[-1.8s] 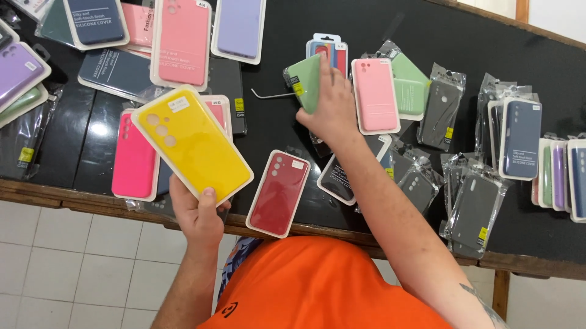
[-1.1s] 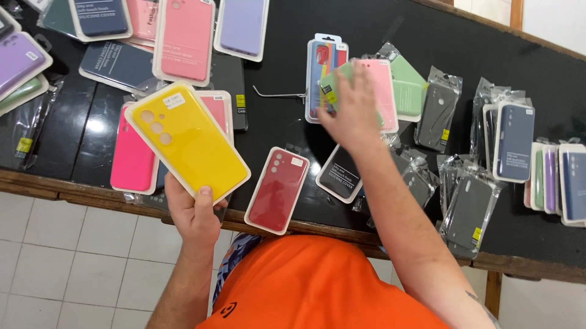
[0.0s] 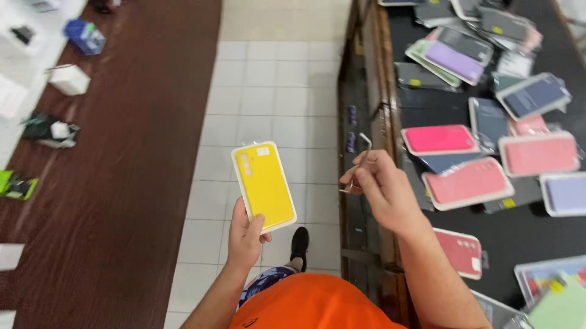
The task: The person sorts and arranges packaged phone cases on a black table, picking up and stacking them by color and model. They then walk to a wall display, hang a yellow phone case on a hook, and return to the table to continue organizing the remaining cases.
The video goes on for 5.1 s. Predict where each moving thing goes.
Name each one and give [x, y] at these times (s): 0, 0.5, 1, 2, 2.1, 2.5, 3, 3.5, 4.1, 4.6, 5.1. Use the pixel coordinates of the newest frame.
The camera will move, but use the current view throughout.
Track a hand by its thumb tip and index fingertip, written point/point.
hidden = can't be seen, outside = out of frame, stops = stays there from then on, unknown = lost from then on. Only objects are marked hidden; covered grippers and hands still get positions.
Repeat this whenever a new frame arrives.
yellow phone case in white packaging: [264, 186] [182, 168] [120, 223] outside outside outside outside outside outside outside outside
metal pegboard hook: [359, 164] [251, 139] [164, 149] [155, 236] [156, 249] [146, 301] [153, 310] [149, 303] outside outside outside
left hand: [262, 215]/[256, 193] [189, 195]/[184, 177] [132, 242]/[122, 230] outside outside outside outside outside outside outside outside
right hand: [361, 170]/[356, 169] [233, 150]/[233, 152] [155, 160]/[150, 164] [162, 246]/[160, 252] [161, 259]/[163, 265] [156, 310]/[155, 318] [160, 327]/outside [158, 319]/[156, 324] outside outside outside

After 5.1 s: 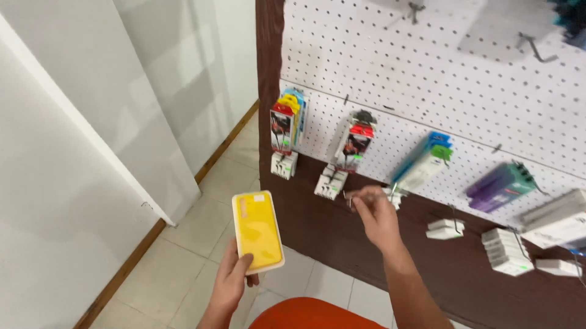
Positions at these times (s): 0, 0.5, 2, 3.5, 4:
yellow phone case in white packaging: [257, 231] [244, 149] [232, 137] stops
metal pegboard hook: [366, 196] [317, 126] [299, 104] outside outside
left hand: [252, 249]/[251, 237] [232, 160]/[237, 153] [217, 144]/[226, 139] stops
right hand: [357, 199]/[358, 196] [306, 114]/[305, 109] [286, 96]/[286, 93] outside outside

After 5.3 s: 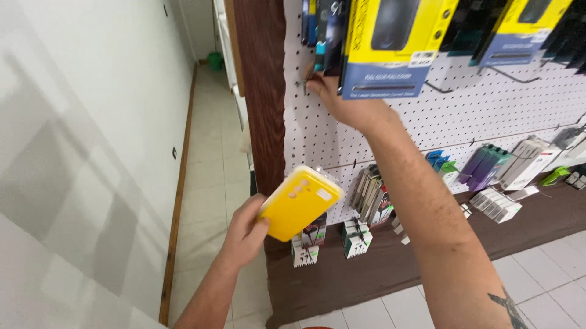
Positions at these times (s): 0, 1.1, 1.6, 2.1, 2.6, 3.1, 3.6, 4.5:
yellow phone case in white packaging: [299, 203] [314, 219] [359, 262] outside outside outside outside hidden
left hand: [270, 218]/[282, 218] [283, 167]/[290, 168] [328, 271]/[337, 261] outside/[443, 328] outside outside outside unknown
right hand: [308, 79]/[312, 80] [374, 156]/[352, 161] [376, 273]/[365, 264] outside outside outside outside unknown

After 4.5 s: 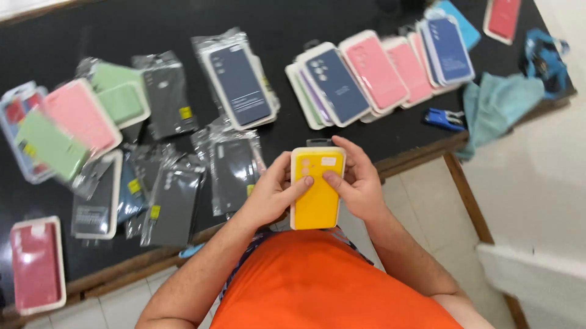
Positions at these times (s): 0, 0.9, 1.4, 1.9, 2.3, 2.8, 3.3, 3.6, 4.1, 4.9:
yellow phone case in white packaging: [317, 187] [400, 128] [415, 93] [410, 113] [419, 117] [421, 114] [412, 109] [410, 111] [414, 117] [418, 115]
left hand: [311, 179]/[310, 160] [395, 139]/[386, 129] [393, 132]/[378, 114] [402, 141]/[395, 126] [412, 149]/[406, 128] [414, 146]/[408, 124] [407, 139]/[401, 117] [405, 139]/[398, 117] [409, 141]/[401, 122] [412, 141]/[405, 121]
right hand: [326, 175]/[336, 137] [405, 119]/[395, 86] [422, 81]/[413, 42] [416, 98]/[404, 65] [430, 102]/[417, 66] [433, 100]/[419, 64] [422, 95]/[405, 63] [419, 93]/[401, 66] [419, 96]/[400, 76] [423, 93]/[405, 75]

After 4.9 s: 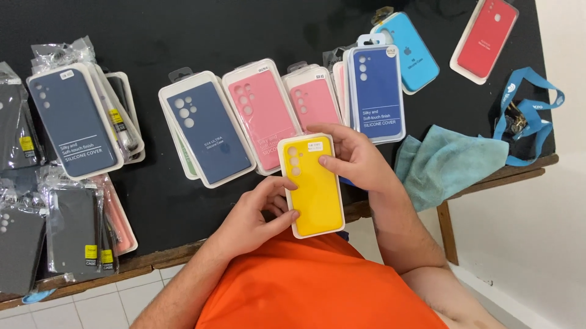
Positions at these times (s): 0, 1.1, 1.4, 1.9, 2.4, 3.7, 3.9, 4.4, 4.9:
yellow phone case in white packaging: [311, 186] [217, 132] stops
left hand: [296, 218]/[296, 190] [210, 165]/[196, 134] [203, 170]/[190, 149] [206, 217]/[189, 192] [134, 257]/[118, 228] outside outside outside outside
right hand: [320, 160]/[308, 129] [305, 164]/[297, 121] [306, 159]/[298, 121] [276, 193]/[265, 158] [218, 226]/[210, 197] [29, 275]/[12, 228] outside outside outside

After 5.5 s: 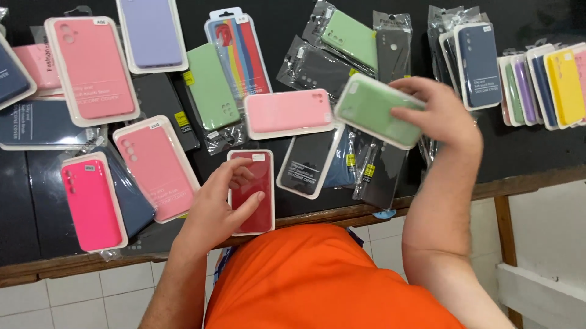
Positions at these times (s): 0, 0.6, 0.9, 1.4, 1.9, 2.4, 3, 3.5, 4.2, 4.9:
green phone case in white packaging: [380, 111] [354, 157] [294, 161] [289, 166] [296, 147] [291, 138] [289, 138] [291, 139] [293, 138] [298, 141]
lavender phone case in white packaging: [152, 32] [152, 32] [152, 32] [152, 32] [152, 32] [152, 32] [140, 19] [180, 76] [163, 87] [163, 87]
pink silicone phone case in white packaging: [92, 70] [92, 70] [92, 70] [92, 70] [92, 70] [92, 70] [92, 70] [92, 70] [189, 66] [224, 59]
left hand: [259, 197]/[251, 163] [274, 203]/[267, 167] [272, 185]/[259, 146] [265, 189]/[254, 151] [272, 203]/[261, 154] [234, 156]/[219, 127] [188, 58]/[146, 35] [230, 103]/[184, 73] [189, 83]/[165, 69] [144, 54]/[102, 33]
right hand: [391, 116]/[390, 87] [376, 164]/[367, 134] [313, 174]/[306, 147] [308, 180]/[304, 155] [317, 160]/[312, 131] [316, 156]/[319, 130] [311, 159]/[308, 143] [308, 161]/[305, 146] stops

